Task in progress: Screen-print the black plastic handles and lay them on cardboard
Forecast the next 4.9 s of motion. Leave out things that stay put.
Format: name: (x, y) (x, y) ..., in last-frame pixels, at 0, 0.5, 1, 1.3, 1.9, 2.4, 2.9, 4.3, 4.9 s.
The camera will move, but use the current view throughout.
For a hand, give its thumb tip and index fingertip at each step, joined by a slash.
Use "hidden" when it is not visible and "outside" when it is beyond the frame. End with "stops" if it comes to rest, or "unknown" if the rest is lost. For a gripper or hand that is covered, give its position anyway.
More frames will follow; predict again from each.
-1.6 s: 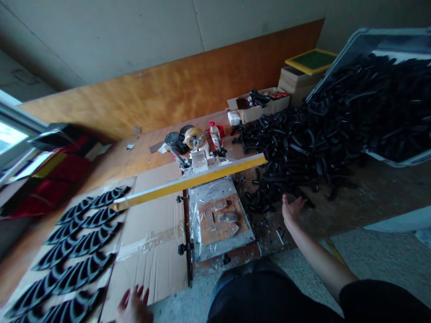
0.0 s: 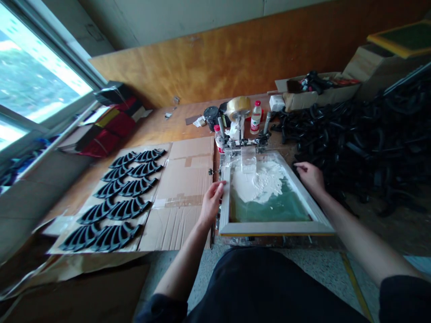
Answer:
yellow-edged printing screen frame: (264, 191) (257, 192) (257, 193) (264, 191) (281, 146) (281, 146) (282, 152) (262, 194) (281, 142)
small ink-covered squeegee: (249, 161) (252, 192) (256, 203) (249, 163) hidden hidden hidden (250, 162) hidden
black plastic handle: hidden hidden hidden hidden (235, 207) (199, 207) hidden (199, 210) (199, 210)
black plastic handle: hidden hidden hidden hidden hidden (290, 174) (250, 195) hidden (251, 191)
left hand: (223, 185)/(226, 182) (232, 199)/(228, 191) (232, 198)/(227, 191) (222, 184)/(224, 181) (241, 198)/(251, 205) (206, 208)/(202, 212) (206, 154)/(224, 162) (228, 195)/(226, 188) (238, 183)/(245, 187)
right hand: (289, 164)/(286, 162) (257, 193)/(251, 195) (254, 200)/(248, 199) (267, 151)/(266, 141) (250, 200)/(250, 201) (288, 186)/(287, 184) (260, 196)/(251, 193) (253, 166)/(250, 152) (255, 196)/(257, 195)

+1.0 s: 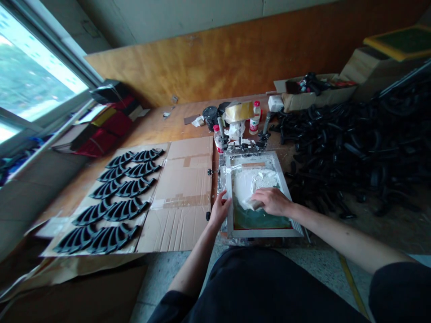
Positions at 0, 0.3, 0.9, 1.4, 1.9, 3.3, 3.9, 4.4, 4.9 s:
yellow-edged printing screen frame: (257, 193) (264, 192) (282, 146) (282, 146) (282, 153) (262, 194) (282, 142) stops
small ink-covered squeegee: (256, 203) (249, 163) hidden hidden hidden (249, 163) hidden hidden hidden
black plastic handle: hidden hidden (236, 207) (198, 208) hidden (199, 211) stops
black plastic handle: hidden hidden hidden (289, 175) (251, 196) hidden (253, 192) (192, 212) (193, 215)
left hand: (232, 198)/(227, 191) (222, 185)/(224, 181) (241, 198)/(250, 205) (205, 209)/(202, 212) (206, 154)/(224, 162) (228, 196)/(226, 188) (238, 183)/(245, 188) (193, 214)/(196, 221) unknown
right hand: (254, 201)/(248, 199) (267, 151)/(265, 141) (250, 200)/(250, 201) (288, 186)/(286, 184) (259, 196)/(251, 193) (253, 166)/(249, 153) (254, 196)/(256, 196) (300, 195)/(288, 196) (281, 185)/(273, 182)

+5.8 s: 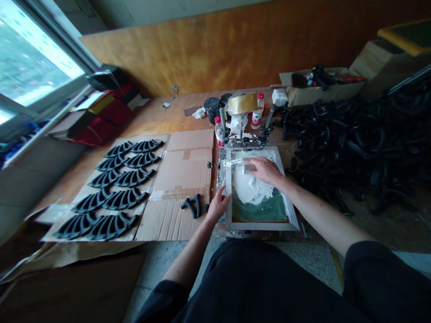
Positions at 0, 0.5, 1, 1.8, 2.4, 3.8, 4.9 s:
yellow-edged printing screen frame: (259, 188) (258, 188) (266, 184) (284, 136) (284, 136) (258, 187) (290, 138)
small ink-covered squeegee: (250, 166) (251, 192) (251, 153) hidden hidden (253, 199) hidden
black plastic handle: hidden hidden hidden hidden (248, 189) (182, 212) (182, 212)
left hand: (231, 195)/(226, 187) (230, 195)/(226, 188) (217, 176)/(225, 175) (196, 202)/(204, 208) (201, 159)/(209, 167) (230, 194)/(226, 187) (214, 200)/(220, 205)
right hand: (251, 172)/(249, 166) (257, 192)/(250, 193) (276, 142)/(275, 135) (283, 191)/(274, 192) (251, 190)/(246, 189) (254, 197)/(246, 196) (263, 185)/(259, 186)

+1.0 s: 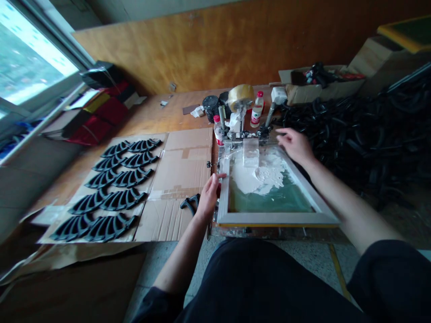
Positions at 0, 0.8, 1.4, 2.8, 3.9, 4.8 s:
yellow-edged printing screen frame: (267, 184) (285, 135) (285, 135) (258, 187) (292, 137) (292, 137)
small ink-covered squeegee: (251, 153) hidden hidden (254, 199) hidden hidden
black plastic handle: hidden hidden (248, 188) (182, 212) stops
black plastic handle: hidden hidden hidden hidden (219, 203) (175, 215)
left hand: (217, 176)/(225, 174) (196, 202)/(204, 208) (201, 158)/(209, 166) (230, 194)/(226, 186) (214, 200)/(220, 205) unknown
right hand: (276, 141)/(275, 134) (283, 190)/(274, 191) (252, 190)/(246, 189) (254, 196)/(246, 195) (263, 184)/(259, 186) (264, 186)/(263, 182)

